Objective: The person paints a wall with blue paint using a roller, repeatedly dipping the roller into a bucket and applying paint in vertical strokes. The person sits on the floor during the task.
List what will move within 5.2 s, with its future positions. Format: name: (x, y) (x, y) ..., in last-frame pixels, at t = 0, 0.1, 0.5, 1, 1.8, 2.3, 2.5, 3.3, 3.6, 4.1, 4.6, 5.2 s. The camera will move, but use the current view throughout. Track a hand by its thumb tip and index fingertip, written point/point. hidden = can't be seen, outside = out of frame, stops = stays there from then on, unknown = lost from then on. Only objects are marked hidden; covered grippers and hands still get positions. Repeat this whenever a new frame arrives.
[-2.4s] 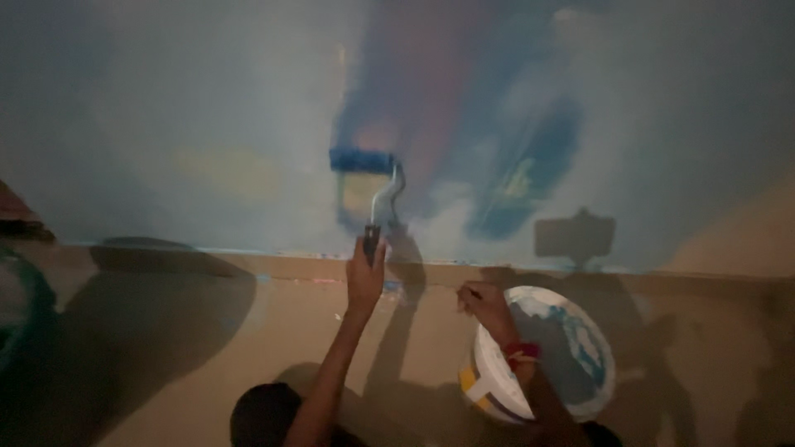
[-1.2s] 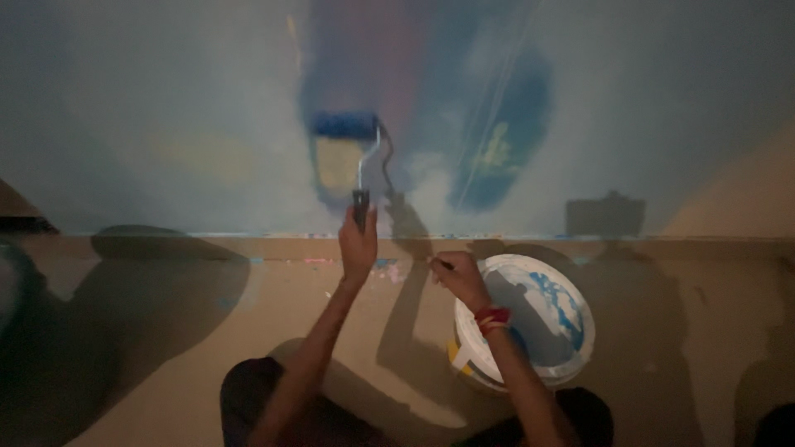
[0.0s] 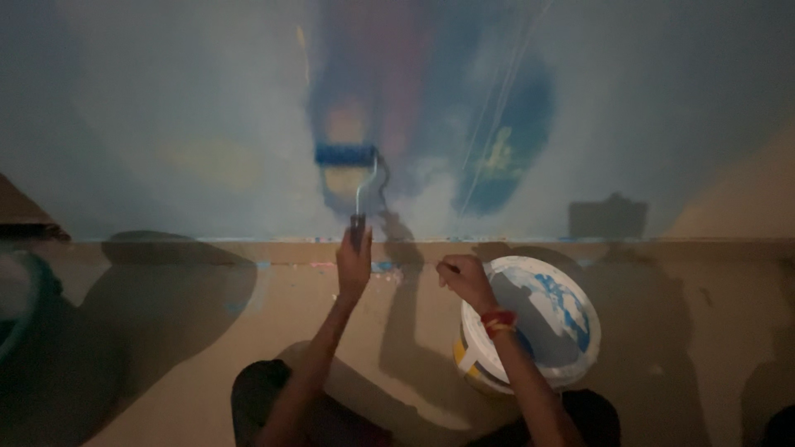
blue paint roller with black handle: (360, 190) (360, 216) (363, 143) (361, 224) (355, 164) (365, 78) (366, 117) (366, 137) (367, 121) (364, 165) (364, 206) (362, 204)
left hand: (368, 227)/(362, 225) (368, 254)/(366, 256) (371, 190)/(367, 197) (371, 260)/(368, 268) (364, 203)/(360, 207) (370, 138)/(364, 152) (375, 170)/(367, 176) (379, 179)/(373, 179) (377, 169)/(370, 179) (370, 204)/(366, 205) (375, 243)/(369, 257) (375, 241)/(374, 255)

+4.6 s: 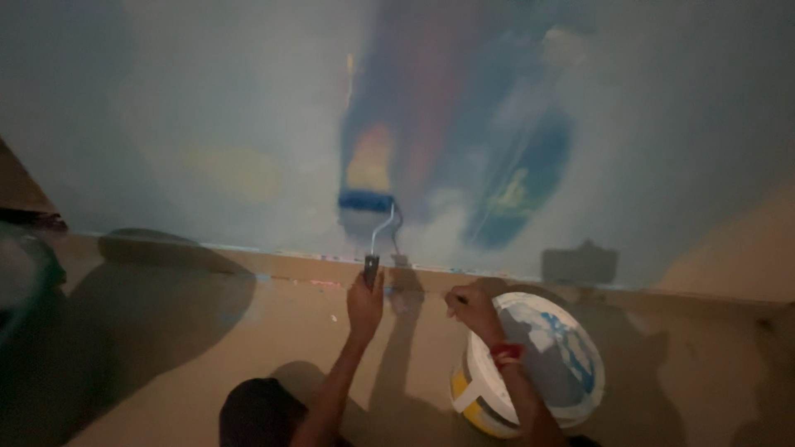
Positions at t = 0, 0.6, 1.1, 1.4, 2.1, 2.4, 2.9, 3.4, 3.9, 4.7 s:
blue paint roller with black handle: (375, 231) (374, 229) (368, 240) (362, 234) (360, 247) (368, 206) (371, 191) (379, 224) (394, 200) (407, 168)
left hand: (383, 268)/(374, 282) (384, 266)/(379, 281) (377, 272)/(371, 291) (372, 266)/(362, 279) (372, 279)/(362, 295) (379, 244)/(368, 260) (378, 229)/(367, 230) (389, 260)/(381, 273) (396, 238)/(397, 253) (353, 335)/(351, 337)
right hand: (447, 295)/(450, 309) (449, 294)/(449, 306) (445, 290)/(448, 307) (444, 290)/(445, 301) (443, 292)/(445, 305) (442, 295)/(444, 308) (443, 285)/(443, 287) (440, 288)/(439, 293) (413, 304)/(414, 304) (396, 237)/(395, 243)

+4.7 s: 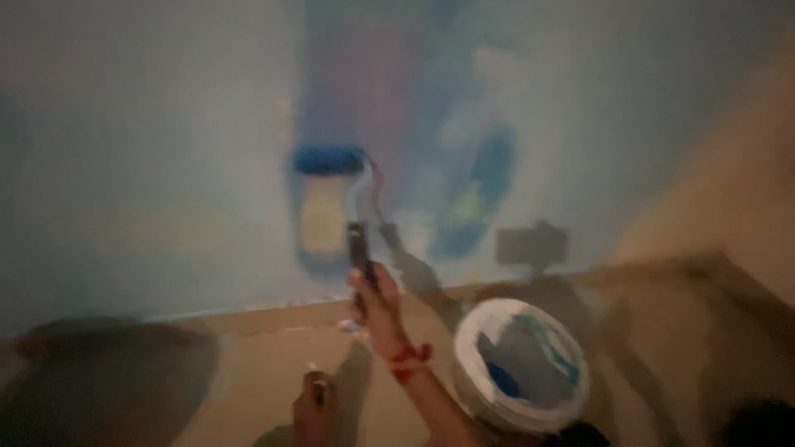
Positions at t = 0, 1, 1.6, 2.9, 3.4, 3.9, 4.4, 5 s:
blue paint roller with black handle: (355, 205) (370, 177) (369, 242) (359, 224) (350, 250) (352, 267) (357, 215) (341, 277)
left hand: (331, 381)/(329, 382) (327, 380)/(335, 369) (318, 375)/(328, 375) (336, 380)/(343, 385) (336, 375)/(344, 378) (343, 389)/(347, 392) stops
right hand: (357, 277)/(357, 283) (380, 244)/(377, 254) (369, 300)/(368, 312) (354, 286)/(352, 295) (350, 306)/(349, 313) (350, 323)/(349, 326) (357, 282)/(353, 284) (349, 330)/(347, 337)

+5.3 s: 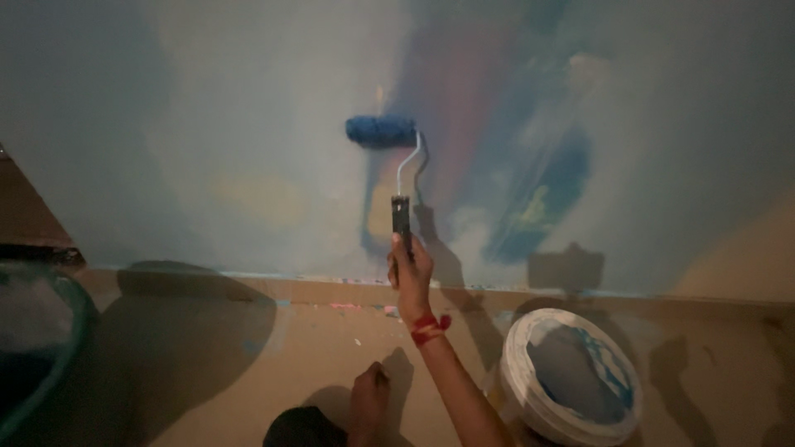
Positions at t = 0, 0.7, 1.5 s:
blue paint roller with black handle: (400, 174) (430, 196) (430, 197)
right hand: (396, 239)/(393, 252) (421, 257)/(417, 268) (421, 257)/(417, 266)

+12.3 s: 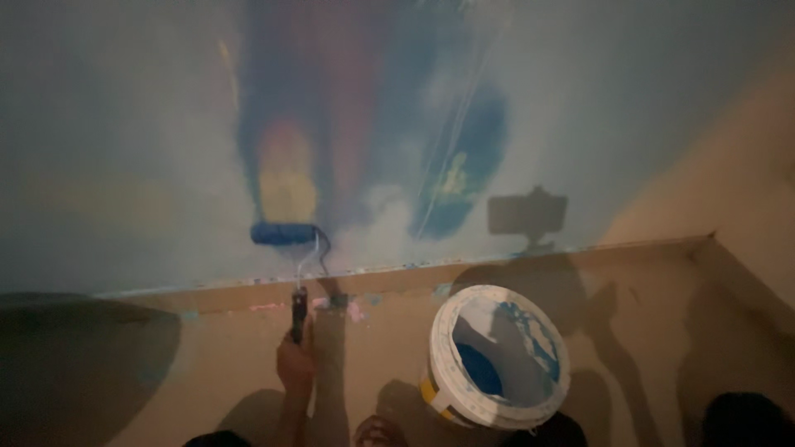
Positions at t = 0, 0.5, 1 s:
left hand: (309, 314)/(301, 331) (314, 318)/(308, 330) (318, 323)/(315, 349)

